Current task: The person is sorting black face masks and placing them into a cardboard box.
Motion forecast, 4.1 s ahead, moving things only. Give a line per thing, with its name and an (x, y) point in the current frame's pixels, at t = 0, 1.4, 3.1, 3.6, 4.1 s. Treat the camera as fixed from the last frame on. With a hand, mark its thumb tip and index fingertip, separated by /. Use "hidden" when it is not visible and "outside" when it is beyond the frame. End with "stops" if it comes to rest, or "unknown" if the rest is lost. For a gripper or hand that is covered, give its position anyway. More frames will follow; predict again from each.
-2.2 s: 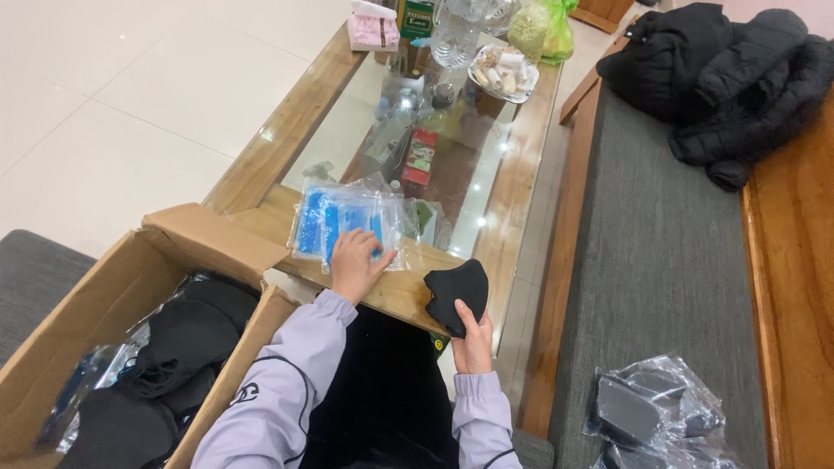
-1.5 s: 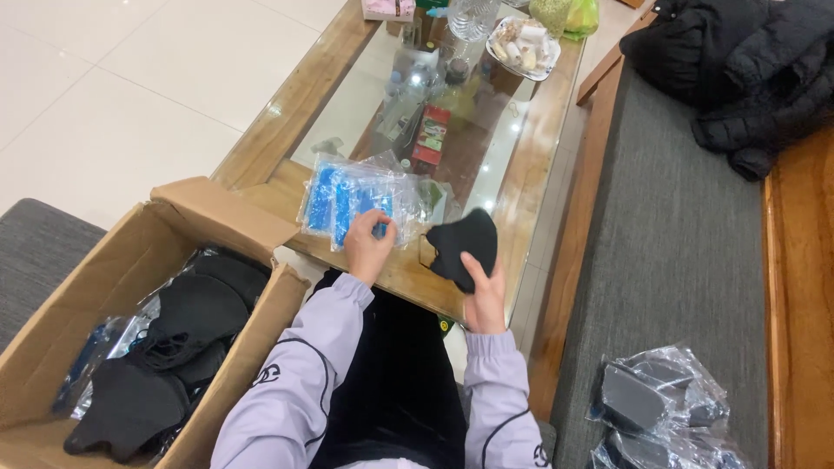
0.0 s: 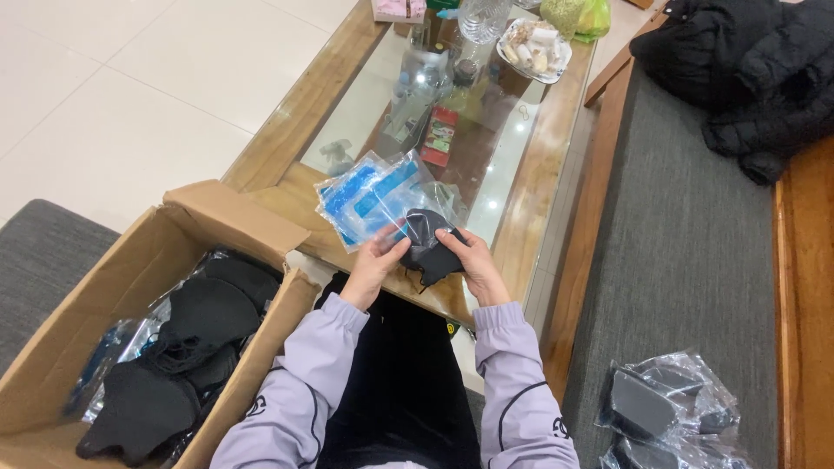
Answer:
small stack of black masks: (431, 246) (479, 292) (573, 334) outside (718, 432)
clear plastic bag with blue print: (409, 205) (482, 287) (571, 325) outside (723, 428)
left hand: (416, 241)/(406, 219) (425, 285)/(417, 224) unknown
right hand: (433, 232)/(437, 230) (475, 294)/(488, 253) (550, 343)/(569, 342) outside (720, 453)/outside

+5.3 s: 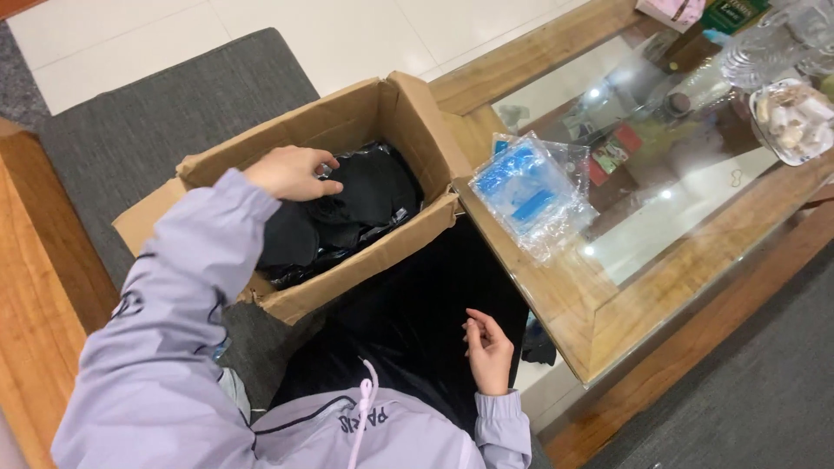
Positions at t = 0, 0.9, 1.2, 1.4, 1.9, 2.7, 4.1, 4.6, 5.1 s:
thick stack of black masks: (357, 190) (363, 161) (420, 176) (512, 296) (577, 305) (538, 293) (510, 283) (506, 278) (469, 261)
left hand: (340, 186)/(335, 165) (359, 173)/(346, 153) (392, 196)/(410, 156) (496, 294)/(513, 262) (568, 316)/(606, 302) (531, 322)/(537, 304) (515, 304)/(512, 283) (510, 306)/(513, 283) (476, 287)/(472, 253)
right hand: (470, 322)/(466, 312) (472, 324)/(467, 313) (486, 324)/(488, 308) (512, 334)/(572, 313) (572, 327)/(608, 307) (558, 314)/(571, 299) (528, 315)/(562, 301) (537, 321)/(542, 313) (593, 346)/(598, 349)

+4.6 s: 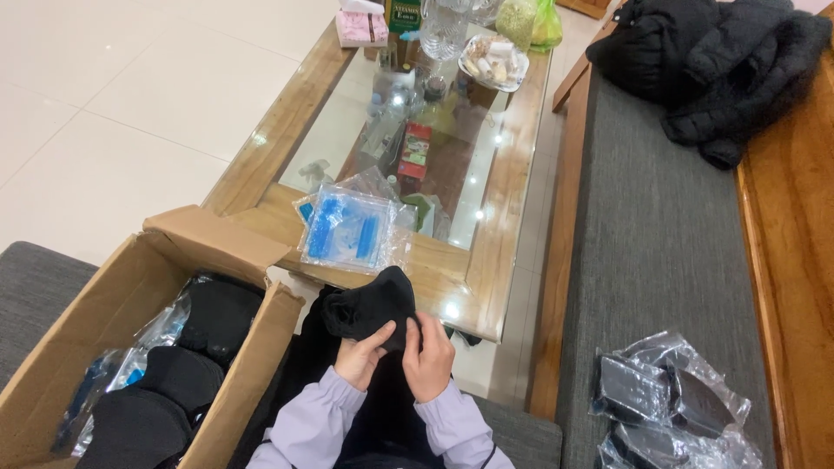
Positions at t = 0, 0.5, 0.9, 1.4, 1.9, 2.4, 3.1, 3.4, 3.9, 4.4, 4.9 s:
thick stack of black masks: (371, 307) (347, 311) (346, 313) (353, 313) stops
left hand: (392, 325)/(386, 304) (366, 328)/(347, 302) (365, 328)/(349, 302) (372, 329)/(357, 305) (382, 334)/(370, 316) (381, 333)/(371, 320) (380, 334)/(367, 313) (380, 334)/(366, 312) (379, 337)/(365, 314) (381, 338)/(369, 317) (381, 336)/(370, 319)
right hand: (413, 323)/(414, 313) (480, 302)/(486, 301) (465, 306)/(473, 286) (419, 316)/(428, 291) (389, 327)/(398, 296) (383, 329)/(385, 325) (478, 304)/(489, 302) (479, 304)/(501, 294) (475, 304)/(488, 293) (396, 325)/(404, 297) (385, 334)/(383, 318)

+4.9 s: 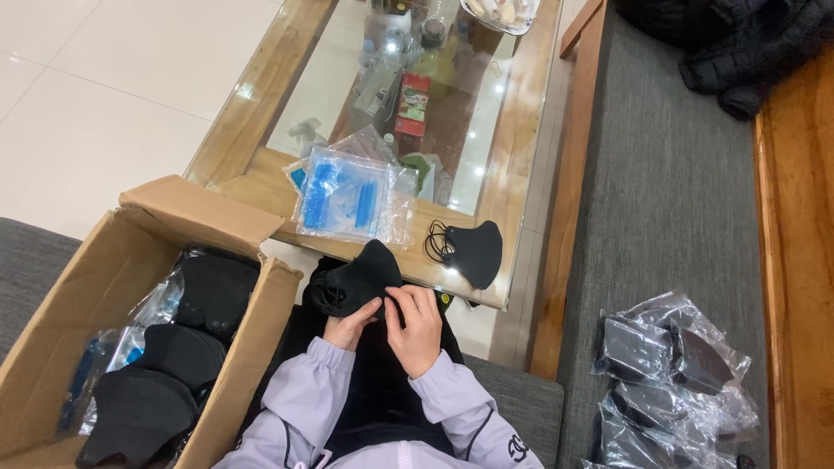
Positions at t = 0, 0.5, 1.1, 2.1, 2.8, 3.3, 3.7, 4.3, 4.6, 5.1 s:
thick stack of black masks: (358, 280) (354, 286) (357, 283) (360, 283) (360, 283) (356, 284) (355, 285) (355, 293) (372, 286) (385, 275)
black face mask: hidden (393, 278) (473, 251) (473, 251) (473, 251) hidden hidden hidden hidden hidden
left hand: (384, 301)/(372, 284) (385, 304)/(374, 284) (382, 302)/(368, 281) (384, 303)/(372, 284) (386, 308)/(375, 288) (381, 305)/(368, 283) (382, 305)/(369, 286) (375, 313)/(370, 297) (390, 313)/(386, 295) (391, 303)/(399, 287)
right hand: (388, 301)/(387, 285) (415, 284)/(419, 286) (487, 268)/(503, 259) (394, 298)/(401, 267) (396, 297)/(392, 293) (474, 268)/(479, 265) (481, 266)/(496, 260) (479, 265)/(485, 249) (398, 291)/(419, 251) (407, 283)/(427, 247)

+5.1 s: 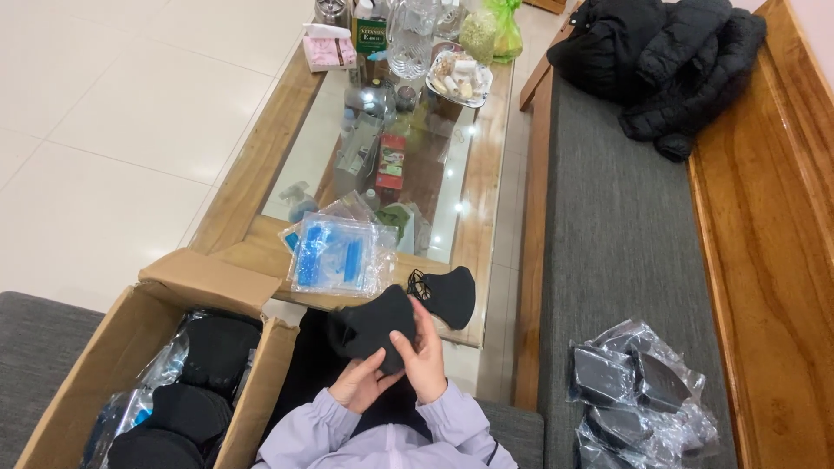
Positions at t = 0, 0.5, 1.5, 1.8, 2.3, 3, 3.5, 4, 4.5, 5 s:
thick stack of black masks: (374, 326) (358, 331) (356, 329) (346, 330) (349, 330) (359, 329) (368, 330) (364, 328) (360, 329) (344, 327)
black face mask: hidden hidden hidden (433, 303) (449, 295) (452, 294) (452, 294) (452, 294) (452, 294) hidden
black face mask: hidden hidden hidden hidden hidden hidden hidden hidden (386, 321) (450, 294)
left hand: (381, 350)/(387, 334) (377, 343)/(373, 330) (379, 345)/(371, 327) (366, 341)/(350, 327) (368, 341)/(353, 324) (378, 340)/(373, 323) (381, 339)/(372, 326) (379, 337)/(369, 327) (383, 344)/(372, 329) (371, 339)/(344, 327)
right hand: (394, 332)/(409, 299) (385, 341)/(403, 302) (396, 336)/(402, 342) (439, 315)/(442, 319) (461, 308)/(469, 304) (417, 317)/(426, 295) (396, 332)/(411, 297) (395, 334)/(398, 328) (408, 330)/(411, 319) (460, 306)/(464, 304)

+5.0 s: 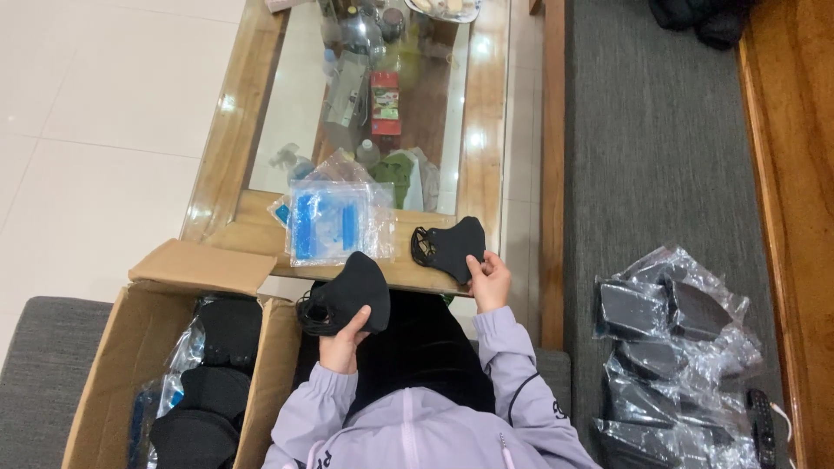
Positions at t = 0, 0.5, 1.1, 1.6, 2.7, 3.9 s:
thick stack of black masks: (347, 297) (352, 299) (367, 298) (367, 299) (344, 300) (381, 301)
left hand: (375, 307)/(349, 296) (372, 310)/(352, 291) (387, 311)/(373, 293) (391, 309)/(380, 296) (369, 307)/(348, 295) (400, 312)/(390, 294)
right hand: (469, 258)/(475, 255) (469, 256)/(478, 245) (422, 278)/(421, 259) (400, 299)/(401, 284) (478, 256)/(481, 253) (420, 287)/(427, 255)

